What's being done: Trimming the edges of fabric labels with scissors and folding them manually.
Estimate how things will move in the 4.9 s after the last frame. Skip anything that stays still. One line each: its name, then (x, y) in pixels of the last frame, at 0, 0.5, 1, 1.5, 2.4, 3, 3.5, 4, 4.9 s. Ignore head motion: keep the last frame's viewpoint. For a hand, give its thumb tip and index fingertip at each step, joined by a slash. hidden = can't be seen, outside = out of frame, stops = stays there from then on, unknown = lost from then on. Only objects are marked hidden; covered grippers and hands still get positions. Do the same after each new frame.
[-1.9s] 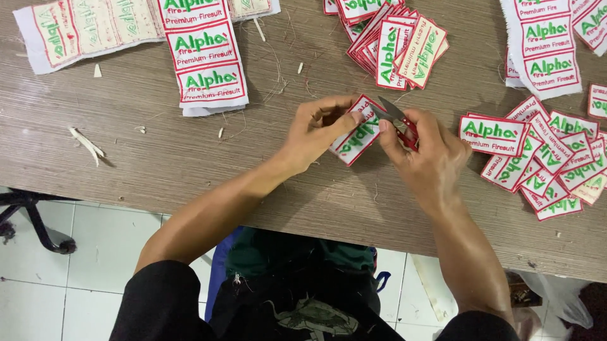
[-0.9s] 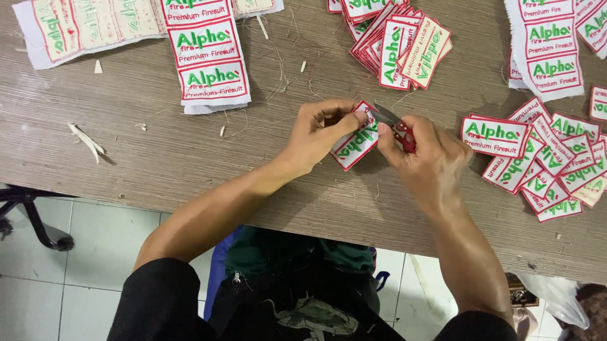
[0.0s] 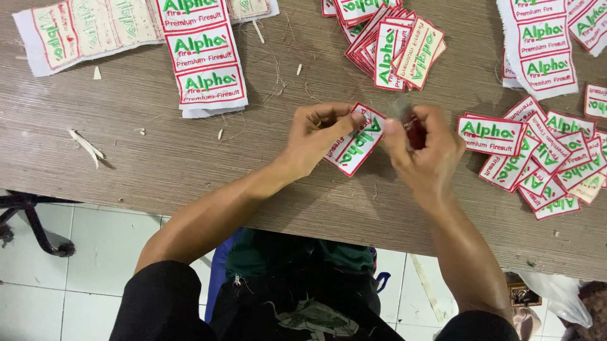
red-bordered Alpha fabric label: (356, 140) (353, 141) (352, 141) (351, 142) (350, 140) (346, 127) (339, 117) (338, 105) (338, 106)
red-handled thread snips: (410, 123) (388, 131) (401, 128) (398, 130) (409, 133) (407, 120) (397, 114) (393, 96) (382, 97)
left hand: (365, 117)/(365, 111) (362, 131)/(367, 118) (362, 117)/(364, 114) (364, 118)/(365, 113) (362, 118)/(365, 111) (361, 119)/(356, 101) (349, 106)/(352, 92) (356, 91)/(357, 70) (358, 92)/(359, 64)
right hand: (394, 118)/(409, 120) (381, 121)/(384, 115) (386, 123)/(400, 121) (381, 126)/(397, 124) (393, 130)/(403, 127) (392, 129)/(409, 112) (382, 118)/(396, 98) (374, 93)/(395, 82) (373, 97)/(384, 86)

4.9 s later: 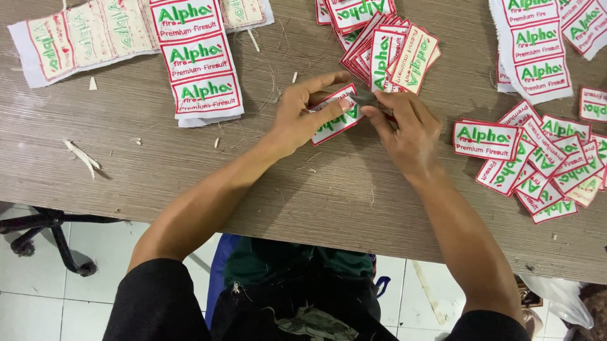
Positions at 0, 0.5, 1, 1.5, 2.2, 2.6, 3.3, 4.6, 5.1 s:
red-bordered Alpha fabric label: (333, 114) (332, 116) (333, 118) (332, 113) (329, 113) (332, 112) (343, 131) (370, 87) (367, 116)
red-handled thread snips: (377, 104) (378, 101) (379, 103) (385, 109) (384, 114) (395, 106) (391, 112) (425, 99) (379, 117)
left hand: (352, 99)/(353, 72) (351, 100)/(351, 74) (348, 105)/(352, 86) (348, 104)/(337, 75) (345, 103)/(332, 77) (345, 102)/(334, 79) (355, 113)/(361, 100) (339, 99)/(335, 65) (343, 111)/(341, 74)
right hand: (367, 105)/(378, 94) (366, 104)/(382, 90) (366, 108)/(386, 96) (372, 111)/(382, 97) (368, 115)/(379, 105) (378, 107)/(383, 103) (369, 106)/(371, 113) (402, 93)/(399, 99) (368, 117)/(387, 110)

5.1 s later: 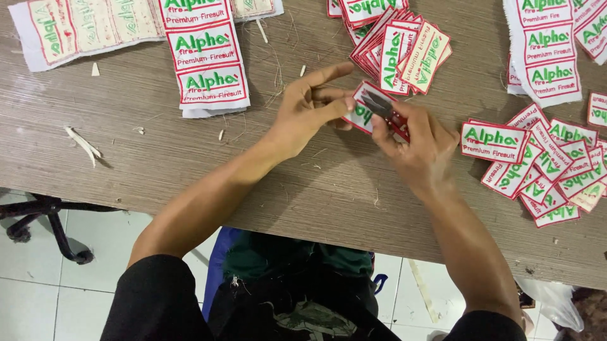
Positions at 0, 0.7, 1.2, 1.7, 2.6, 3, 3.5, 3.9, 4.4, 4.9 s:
red-bordered Alpha fabric label: (377, 114) (375, 107) (377, 100) (379, 95) (348, 93) (348, 95) (348, 95) (347, 99) (350, 99) (353, 98)
red-handled thread snips: (390, 115) (419, 112) (422, 100) (423, 99) (399, 115) (396, 117) (397, 115) (394, 120) stops
left hand: (353, 107)/(353, 69) (361, 101)/(362, 88) (372, 131)/(371, 116) (370, 118)/(371, 98) (360, 102)/(356, 98) (366, 102)/(360, 100) (367, 102)/(360, 97) (367, 105)/(358, 98) (367, 103)/(360, 103) (357, 97)/(363, 99)
right hand: (378, 114)/(398, 108) (402, 105)/(397, 112) (404, 96)/(399, 110) (403, 93)/(398, 113) (389, 110)/(398, 112) (383, 110)/(400, 111) (385, 114)/(400, 114) (382, 113)/(394, 120) (376, 113)/(395, 118) (383, 113)/(404, 116)

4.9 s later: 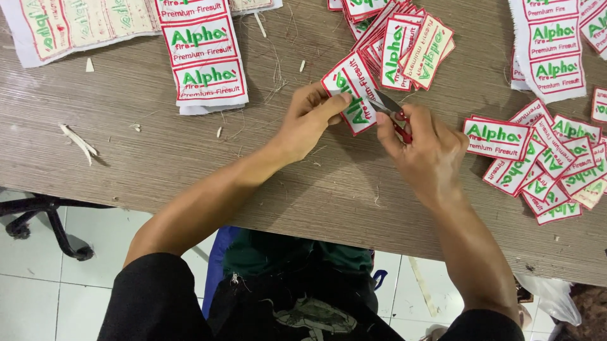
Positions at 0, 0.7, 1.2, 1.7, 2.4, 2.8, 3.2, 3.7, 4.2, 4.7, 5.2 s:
red-bordered Alpha fabric label: (354, 95) (359, 98) (361, 99) (360, 97) (363, 97) (364, 98) (362, 96) (363, 98) (368, 104) (363, 102) (374, 110)
red-handled thread snips: (396, 117) (394, 122) (395, 122) (399, 120) (399, 125) (406, 131) (398, 124) (397, 126) (411, 120) (402, 118) (391, 116)
left hand: (358, 94)/(364, 96) (361, 97)/(361, 89) (365, 97)/(363, 84) (364, 94)/(362, 80) (359, 96)/(360, 83) (365, 108)/(360, 98) (362, 104)/(363, 96) (364, 109)/(364, 105) (371, 116)/(368, 104) (345, 89)/(351, 84) (360, 100)/(365, 87)
right hand: (385, 110)/(405, 113) (381, 118)/(397, 126) (383, 119)/(401, 126) (388, 118)/(408, 127) (383, 122)/(409, 133) (392, 134)/(410, 144) (380, 126)/(402, 126) (380, 127)/(402, 132) (394, 114)/(398, 121) (382, 115)/(390, 130) (381, 113)/(398, 109)

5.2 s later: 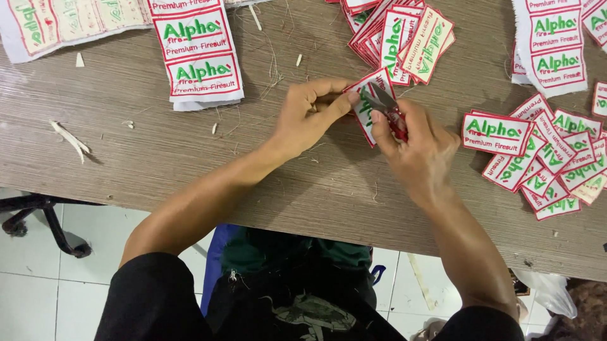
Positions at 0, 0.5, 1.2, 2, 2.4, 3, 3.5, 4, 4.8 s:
red-bordered Alpha fabric label: (374, 106) (374, 109) (374, 108) (376, 116) (375, 114) (377, 116) (377, 113) (378, 123) (363, 128)
red-handled thread snips: (391, 112) (387, 116) (396, 109) (396, 114) (412, 113) (397, 116) (393, 112) (407, 117) (399, 119)
left hand: (359, 96)/(363, 82) (358, 97)/(366, 89) (357, 95)/(361, 85) (359, 101)/(366, 90) (359, 96)/(366, 86) (364, 100)/(369, 86) (361, 100)/(365, 86) (364, 111)/(368, 92) (364, 105)/(361, 67)
right hand: (380, 109)/(398, 104) (379, 111)/(388, 116) (383, 107)/(399, 111) (386, 109)/(397, 123) (404, 114)/(411, 117) (385, 110)/(397, 124) (388, 110)/(399, 121) (385, 111)/(394, 119) (382, 117)/(410, 113)

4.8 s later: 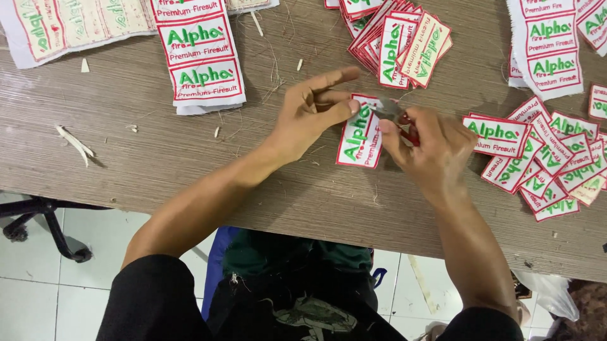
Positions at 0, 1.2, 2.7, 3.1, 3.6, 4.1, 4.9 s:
red-bordered Alpha fabric label: (363, 131) (390, 104) (377, 120) (375, 123) (378, 128) (381, 125) (379, 120)
red-handled thread snips: (398, 121) (448, 99) (410, 121) (400, 125) (423, 115) (405, 122) (407, 125)
left hand: (364, 108)/(361, 71) (368, 116)/(371, 92) (357, 118)/(360, 71) (357, 116)/(363, 70) (358, 121)/(365, 74) (361, 122)/(366, 69) (361, 112)/(365, 78)
right hand: (381, 120)/(409, 116) (430, 90)/(419, 105) (390, 118)/(414, 111) (382, 122)/(405, 115) (406, 112)/(427, 111) (389, 115)/(414, 111) (387, 121)/(408, 118)

